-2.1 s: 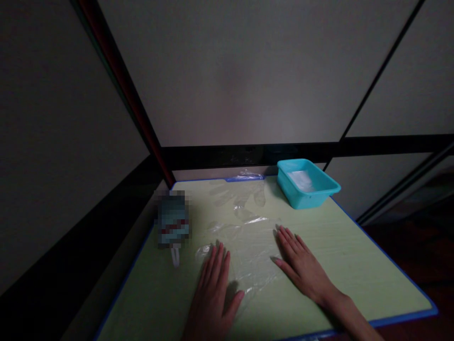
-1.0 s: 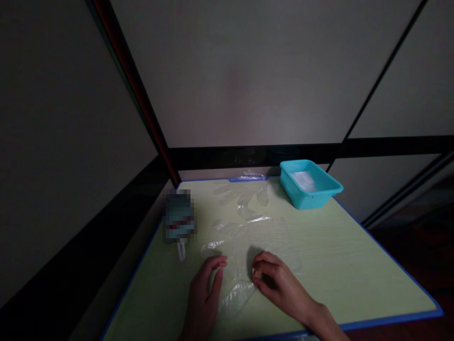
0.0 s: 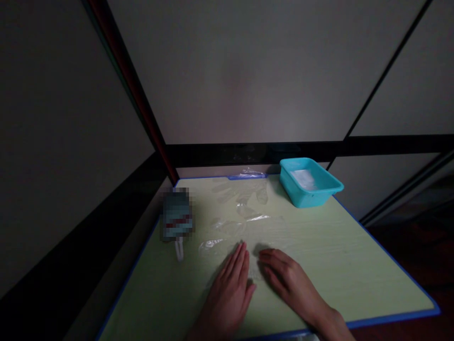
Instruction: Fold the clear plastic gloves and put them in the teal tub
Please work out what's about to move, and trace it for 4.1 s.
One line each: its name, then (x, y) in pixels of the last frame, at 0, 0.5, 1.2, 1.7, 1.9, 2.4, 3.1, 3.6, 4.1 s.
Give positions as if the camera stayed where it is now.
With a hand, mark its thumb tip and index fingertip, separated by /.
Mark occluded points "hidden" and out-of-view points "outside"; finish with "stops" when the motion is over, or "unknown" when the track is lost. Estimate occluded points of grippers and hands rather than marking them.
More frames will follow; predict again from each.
clear plastic glove: (245, 252) (246, 249) (247, 244) (251, 251) (252, 253) (253, 251) (248, 260) (253, 253) (254, 257)
left hand: (251, 284)/(252, 253) (256, 300)/(263, 258) (245, 201)/(243, 198) (240, 239)/(247, 242) (249, 236)/(254, 223) (260, 245)/(255, 221) (242, 232)/(238, 218) (257, 266)/(258, 236) (276, 316)/(278, 261)
right hand: (266, 271)/(254, 265) (267, 260)/(256, 255) (265, 260)/(255, 248) (274, 244)/(265, 234) (264, 239)/(258, 221) (262, 244)/(257, 221) (281, 281)/(267, 273) (269, 260)/(257, 258) (267, 241)/(255, 229)

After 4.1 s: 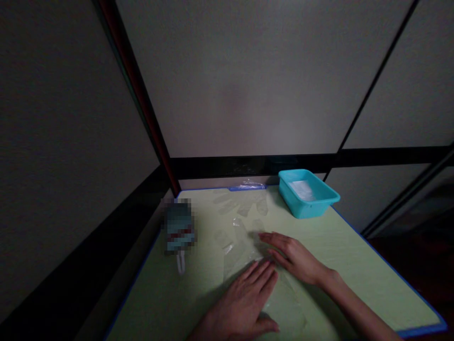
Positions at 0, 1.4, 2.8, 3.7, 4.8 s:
clear plastic glove: (257, 270) (255, 277) (253, 274) (248, 240) (244, 243)
left hand: (281, 335)/(281, 274) (223, 252)/(231, 240) (226, 245)/(240, 249) (231, 246)/(234, 239) (228, 241)/(211, 218)
right hand: (269, 253)/(257, 241) (252, 239)/(250, 256) (294, 306)/(302, 318) (264, 223)/(268, 225) (269, 245)/(264, 233)

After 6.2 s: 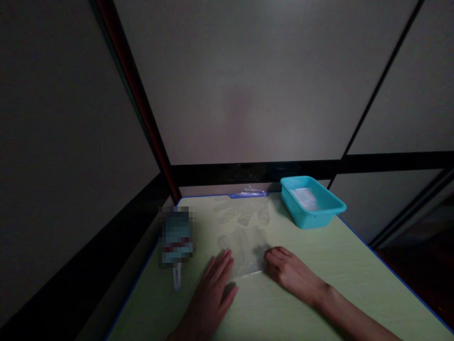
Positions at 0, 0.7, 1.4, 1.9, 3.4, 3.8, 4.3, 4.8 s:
clear plastic glove: (245, 252) (251, 261) (258, 270) (251, 279) (254, 277) (253, 275) stops
left hand: (232, 286)/(236, 260) (228, 251)/(227, 261) (235, 263)/(224, 238) (225, 252)/(226, 237) (236, 294)/(240, 260) (226, 282)/(230, 258) (227, 283)/(232, 264) (227, 283)/(231, 264)
right hand: (268, 267)/(270, 274) (274, 243)/(277, 247) (277, 253)/(284, 253) (264, 252)/(256, 240) (262, 250)/(257, 231) (292, 290)/(292, 292) (289, 289)/(286, 289) (288, 286)/(284, 287)

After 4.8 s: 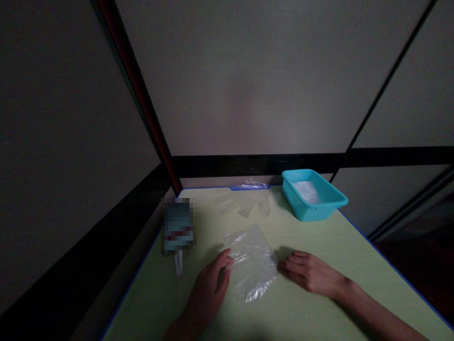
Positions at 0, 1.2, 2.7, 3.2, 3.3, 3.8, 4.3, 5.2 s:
clear plastic glove: (251, 261) (245, 245) (247, 239) (244, 242) (243, 242) (241, 242) (246, 241) (247, 250)
left hand: (227, 270)/(231, 253) (224, 260)/(224, 248) (260, 249)/(250, 230) (248, 254)/(237, 233) (245, 255)/(234, 234) (232, 260)/(233, 233) (222, 247)/(223, 227) (246, 268)/(245, 237)
right hand: (286, 274)/(282, 275) (266, 242)/(259, 227) (252, 248)/(245, 228) (252, 246)/(246, 228) (252, 246)/(246, 228) (254, 243)/(246, 228) (267, 239)/(255, 231) (261, 270)/(264, 266)

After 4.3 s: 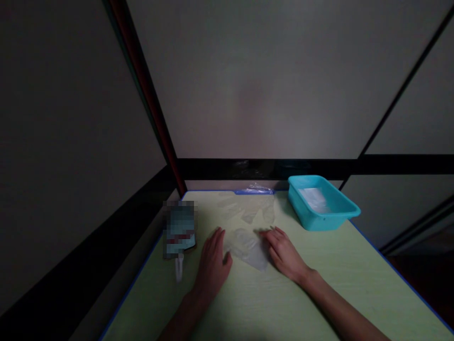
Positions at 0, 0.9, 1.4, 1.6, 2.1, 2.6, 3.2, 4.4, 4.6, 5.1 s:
clear plastic glove: (248, 248) (249, 258) (249, 260) (247, 257) (246, 249) (243, 244) (245, 244) (244, 255) (244, 256) (243, 246)
left hand: (224, 253)/(225, 232) (247, 277)/(247, 244) (249, 281)/(251, 247) (238, 258)/(243, 244) (234, 250)/(236, 243) (233, 251)/(228, 234) (232, 254)/(226, 234) (246, 267)/(243, 242) stops
right hand: (270, 248)/(258, 239) (263, 282)/(267, 277) (261, 272)/(266, 280) (264, 277)/(259, 277) (261, 252)/(258, 255) (249, 236)/(247, 235) (253, 227)/(249, 225) (241, 271)/(236, 238) (241, 273)/(237, 238) (245, 262)/(241, 263)

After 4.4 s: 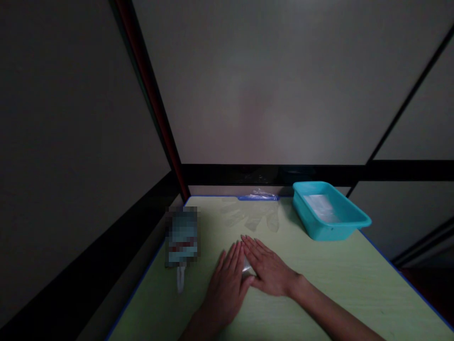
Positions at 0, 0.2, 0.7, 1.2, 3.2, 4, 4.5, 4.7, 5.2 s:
clear plastic glove: (248, 265) (247, 266) (247, 255) (247, 254) (240, 255) (323, 202) (323, 205) stops
left hand: (250, 278)/(247, 251) (252, 280)/(246, 251) (250, 280)/(247, 251) (243, 275)/(246, 256) (237, 255)/(244, 251) (240, 259)/(253, 252) (241, 261)/(253, 255) stops
right hand: (244, 282)/(240, 246) (244, 285)/(240, 246) (249, 272)/(245, 274) (249, 270)/(247, 272) (250, 260)/(242, 237) (326, 199)/(315, 193) (321, 199)/(321, 194) (320, 201)/(319, 197) (321, 187)/(317, 181)

